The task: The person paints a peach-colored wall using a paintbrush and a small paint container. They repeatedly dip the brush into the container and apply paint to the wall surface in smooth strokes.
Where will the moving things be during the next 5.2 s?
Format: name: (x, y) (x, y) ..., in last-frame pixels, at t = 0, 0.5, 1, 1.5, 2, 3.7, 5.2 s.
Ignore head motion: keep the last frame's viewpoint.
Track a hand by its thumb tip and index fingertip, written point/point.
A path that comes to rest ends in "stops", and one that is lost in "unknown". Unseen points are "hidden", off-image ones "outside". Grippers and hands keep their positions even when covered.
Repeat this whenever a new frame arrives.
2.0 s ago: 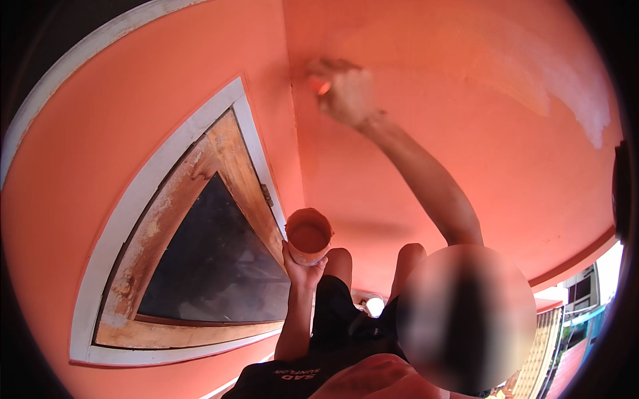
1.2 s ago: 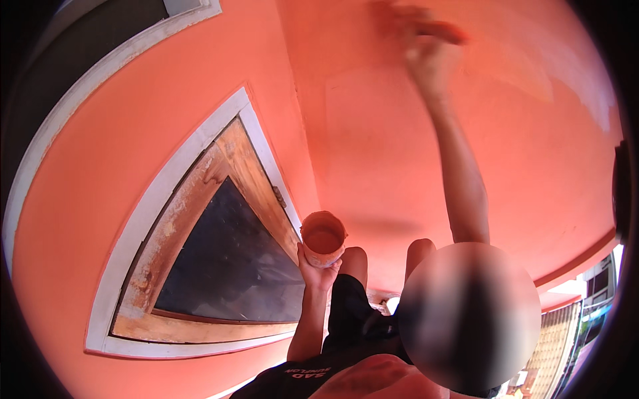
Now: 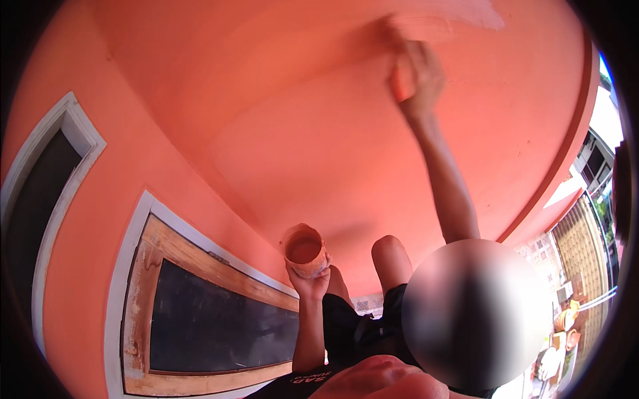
small paint container: (305, 250) (316, 243) (336, 228) (333, 231) (330, 233) (298, 250) (310, 251)
orange-handled paintbrush: (401, 58) (511, 49) (375, 69) (488, 55) (517, 63) (499, 28) (245, 133)
left hand: (287, 257)/(313, 242) (297, 248)/(325, 236) (320, 233)/(346, 222) (316, 235)/(344, 225) (311, 238)/(342, 227) (282, 256)/(306, 240) (292, 258)/(321, 244)
right hand: (400, 58)/(388, 32) (498, 35)/(502, 34) (379, 69)/(369, 54) (481, 56)/(487, 44) (509, 55)/(513, 53) (485, 12)/(493, 10) (253, 137)/(240, 123)

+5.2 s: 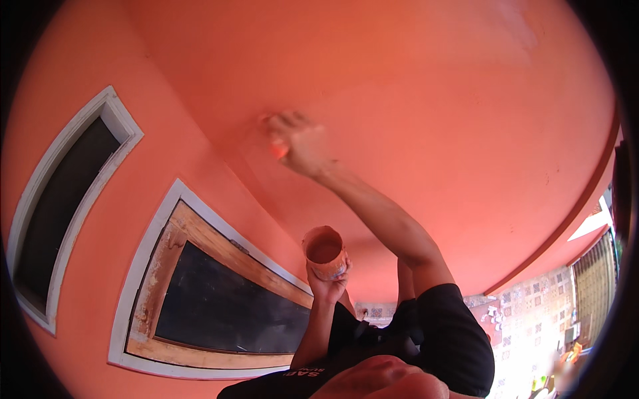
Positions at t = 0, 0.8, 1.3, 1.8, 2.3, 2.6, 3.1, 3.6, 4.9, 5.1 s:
small paint container: (326, 252) (358, 241) (346, 250) (358, 251) (348, 265) (355, 268) (365, 269) (363, 268) (386, 270) (387, 268)
orange-handled paintbrush: (274, 136) (395, 113) (563, 103) (422, 135) (414, 237) (419, 235) (398, 248) (395, 247) (418, 249) (418, 248)
left hand: (307, 256)/(337, 247) (335, 242)/(366, 233) (324, 250)/(353, 242) (336, 252)/(366, 244) (323, 264)/(356, 256) (328, 267)/(361, 261) (342, 268)/(361, 261) (339, 268)/(356, 260) (358, 261)/(379, 256) (359, 260)/(381, 256)
right hand: (281, 140)/(268, 126) (388, 111)/(384, 103) (561, 92)/(565, 92) (412, 133)/(409, 125) (421, 235)/(417, 232) (424, 236)/(420, 233) (397, 245)/(399, 240) (399, 241)/(396, 241) (412, 250)/(413, 247) (413, 247)/(413, 246)

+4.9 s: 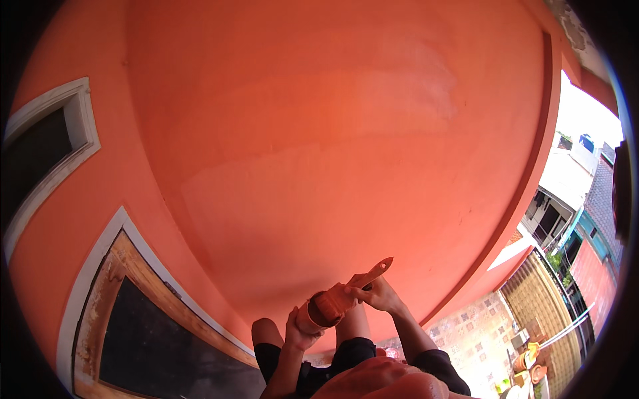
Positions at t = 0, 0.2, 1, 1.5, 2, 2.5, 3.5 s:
small paint container: (318, 313) (319, 311) (323, 308) (322, 313) (322, 310) (323, 307) (319, 299)
orange-handled paintbrush: (351, 288) (351, 287) (355, 284) (330, 299) (336, 291) (341, 293) (345, 280)
left hand: (290, 306)/(310, 301) (291, 306)/(312, 300) (289, 300)/(320, 293) (289, 301)/(321, 294) (284, 301)/(318, 292) stops
right hand: (346, 289)/(346, 287) (347, 286)/(346, 286) (347, 287)/(341, 283) (324, 305)/(316, 300) (322, 301)/(327, 294) (334, 301)/(324, 291) (333, 281)/(332, 279)

